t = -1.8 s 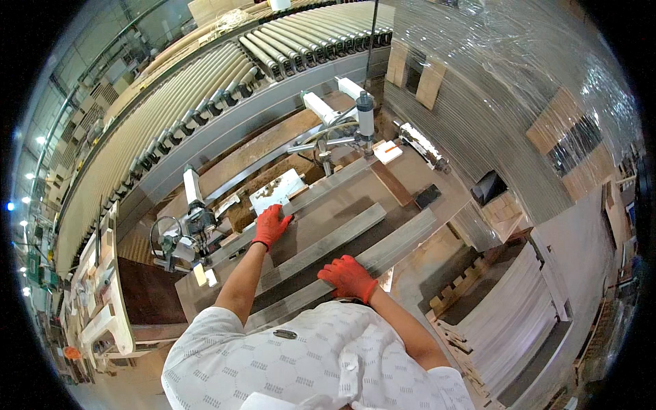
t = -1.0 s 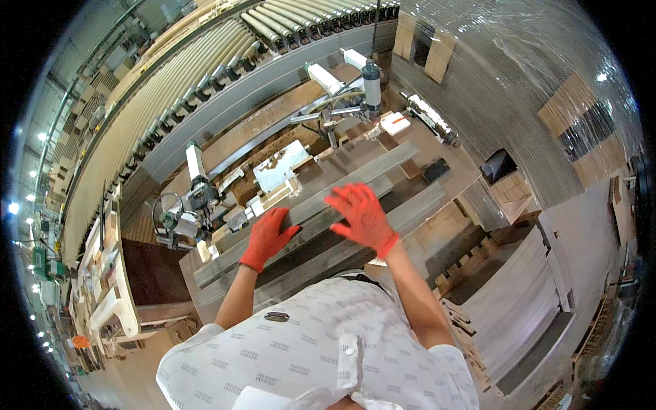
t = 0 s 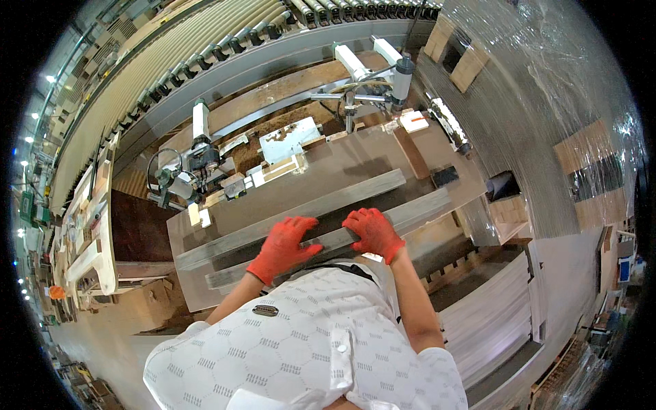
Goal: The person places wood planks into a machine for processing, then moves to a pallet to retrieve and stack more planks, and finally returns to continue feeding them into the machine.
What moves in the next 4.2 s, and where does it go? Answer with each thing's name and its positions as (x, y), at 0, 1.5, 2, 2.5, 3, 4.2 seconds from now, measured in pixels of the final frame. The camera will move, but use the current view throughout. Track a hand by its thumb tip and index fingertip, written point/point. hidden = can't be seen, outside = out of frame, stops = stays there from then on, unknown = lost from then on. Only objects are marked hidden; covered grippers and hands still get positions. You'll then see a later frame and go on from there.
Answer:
long grey wood plank: (331, 241) (296, 160) stops
left hand: (318, 249)/(315, 223) (296, 168)/(287, 158) (316, 163)/(299, 158) stops
right hand: (353, 247)/(346, 228) (341, 223)/(342, 202) (330, 217)/(319, 200) stops

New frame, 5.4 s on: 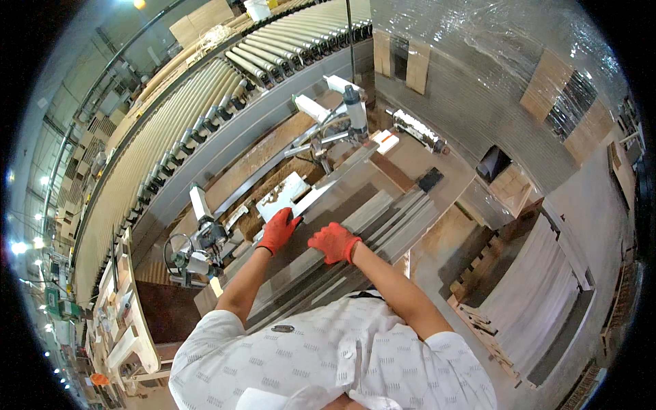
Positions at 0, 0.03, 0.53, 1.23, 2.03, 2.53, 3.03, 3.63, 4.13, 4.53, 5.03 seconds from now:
long grey wood plank: (295, 210) (296, 213) (296, 244) (308, 261) stops
stack of grey wood planks: (338, 275) (338, 275) (338, 275) (338, 275) (324, 291) (330, 295) (333, 291) (325, 298) (316, 303) (322, 297) (321, 293)
left hand: (299, 221)/(290, 212) (299, 223)/(291, 214) (288, 265)/(276, 252) (299, 284)/(289, 264) (235, 333)/(231, 339) (253, 325)/(253, 333) (253, 329)/(254, 340) (247, 337)/(250, 335) (242, 345)/(246, 337) (248, 355)/(243, 341) (256, 356)/(239, 338)
right hand: (328, 261)/(317, 245) (327, 262)/(315, 245) (323, 268)/(312, 252) (359, 222)/(367, 206) (418, 188)/(439, 185) (421, 183)/(442, 182) (427, 192)/(446, 191) (428, 192)/(428, 187) (441, 189)/(436, 188) (435, 192)/(431, 191) (438, 214)/(421, 192)

